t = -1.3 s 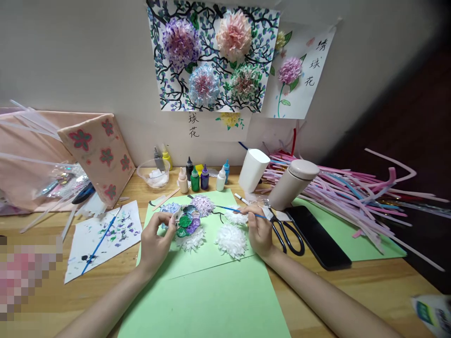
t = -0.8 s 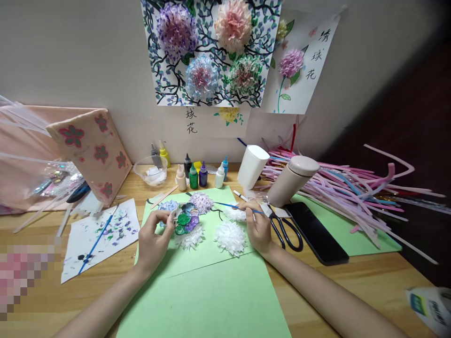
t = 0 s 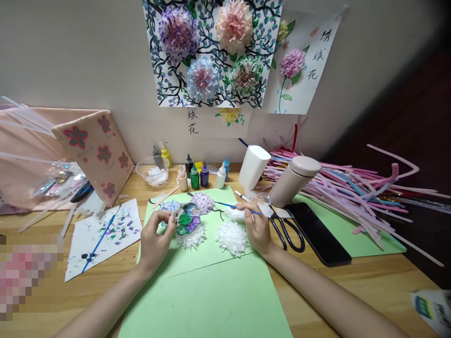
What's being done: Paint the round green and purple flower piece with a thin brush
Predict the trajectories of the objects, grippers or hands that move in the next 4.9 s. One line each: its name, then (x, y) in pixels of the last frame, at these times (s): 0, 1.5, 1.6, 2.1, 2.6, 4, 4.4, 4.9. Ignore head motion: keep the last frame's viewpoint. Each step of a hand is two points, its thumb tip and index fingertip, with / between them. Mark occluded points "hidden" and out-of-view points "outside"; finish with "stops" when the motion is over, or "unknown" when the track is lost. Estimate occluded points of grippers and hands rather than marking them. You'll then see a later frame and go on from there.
thin blue paintbrush: (238, 207) (240, 205) (240, 205) (235, 227) (231, 235) stops
right hand: (246, 210)/(237, 208) (251, 207)/(242, 207) (253, 209)/(244, 209) (245, 233)/(236, 233) (239, 242)/(228, 239) (237, 245)/(225, 242) stops

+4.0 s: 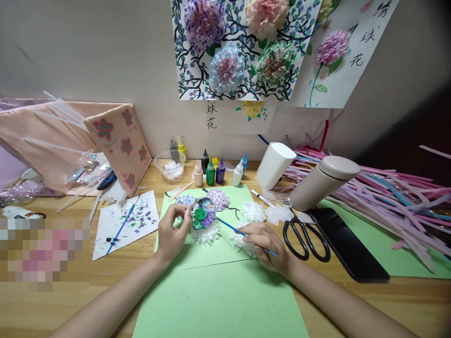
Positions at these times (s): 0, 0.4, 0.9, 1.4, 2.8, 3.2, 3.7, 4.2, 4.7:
thin blue paintbrush: (246, 236) (248, 238) (248, 237) (245, 237) (244, 243) (245, 243) (245, 242) (243, 245) (246, 242)

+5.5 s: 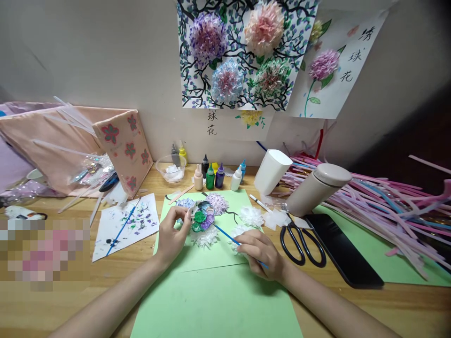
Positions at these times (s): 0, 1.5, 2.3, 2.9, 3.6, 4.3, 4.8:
thin blue paintbrush: (240, 245) (244, 242) (243, 239) (244, 236) (257, 206) stops
right hand: (251, 252)/(238, 250) (253, 250)/(241, 248) (254, 249)/(241, 245) (256, 248)/(242, 242) (271, 208)/(261, 207) (266, 208)/(256, 208) (269, 209)/(258, 209)

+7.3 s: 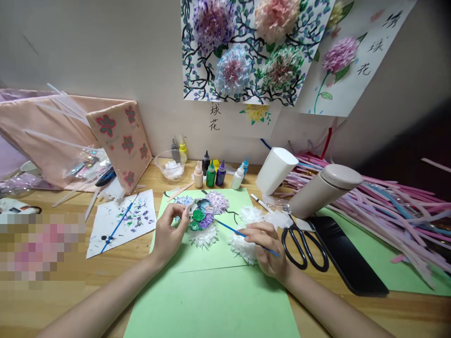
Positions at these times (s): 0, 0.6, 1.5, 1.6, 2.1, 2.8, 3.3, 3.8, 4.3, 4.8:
round flower-shaped palette with green and purple paint: (201, 215) (201, 218) (201, 218) (200, 217) (201, 219) (200, 218) (197, 214) (183, 252) (173, 257) (164, 259)
thin blue paintbrush: (246, 237) (246, 239) (247, 243) (245, 241) (245, 245) (250, 244) (274, 200) (250, 192) (247, 195) (246, 209)
green sheet with paper flowers: (206, 227) (206, 227) (206, 227) (206, 227) (206, 227) (206, 227) (206, 227) (206, 227) (206, 227) (195, 230)
left hand: (188, 214)/(187, 216) (189, 214)/(187, 217) (188, 214)/(186, 217) (187, 214)/(186, 217) (189, 216)/(187, 219) (189, 215)/(187, 218) (184, 212)/(181, 216) (169, 247)/(165, 253) (158, 249)/(154, 257) (151, 250)/(146, 256)
right hand: (256, 247)/(246, 243) (256, 246)/(244, 243) (258, 250)/(247, 246) (258, 250)/(246, 248) (256, 251)/(244, 251) (260, 252)/(249, 250) (287, 204)/(279, 202) (266, 185)/(265, 189) (260, 186)/(260, 189) (258, 198)/(258, 202)

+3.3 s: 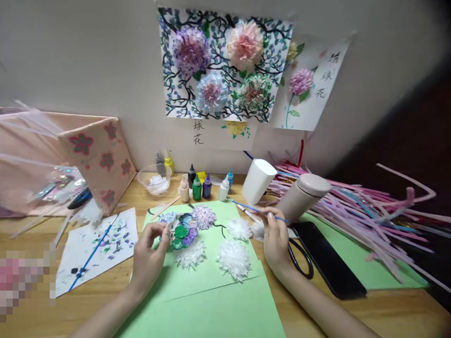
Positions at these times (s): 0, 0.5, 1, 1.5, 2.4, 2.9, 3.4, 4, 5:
round flower-shaped palette with green and purple paint: (183, 232) (167, 277) (156, 285) (146, 288) (174, 233) stops
thin blue paintbrush: (258, 211) (236, 204) (233, 207) (233, 222) (228, 205) (224, 209) (225, 207) (226, 208) (214, 238)
green sheet with paper flowers: (194, 244) (194, 244) (194, 244) (181, 250) (179, 255) stops
left hand: (169, 231)/(166, 236) (152, 274)/(148, 280) (139, 278)/(135, 287) (131, 279)/(125, 287) (159, 228)/(156, 235) stops
right hand: (270, 214)/(262, 213) (250, 196)/(249, 200) (245, 198)/(245, 200) (243, 210)/(243, 214) (238, 202)/(233, 205) (233, 205)/(228, 208) (235, 205)/(229, 207) (236, 205)/(229, 208) (226, 238)/(212, 242)

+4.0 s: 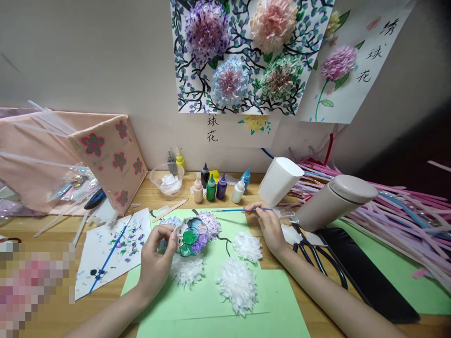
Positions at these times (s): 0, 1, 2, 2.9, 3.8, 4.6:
thin blue paintbrush: (244, 210) (236, 248) (238, 252) (240, 244) (242, 251) (244, 251)
right hand: (256, 208)/(248, 211) (249, 249)/(234, 253) (251, 254)/(235, 257) (253, 244)/(238, 248) (255, 256)/(241, 257) (256, 254)/(242, 258)

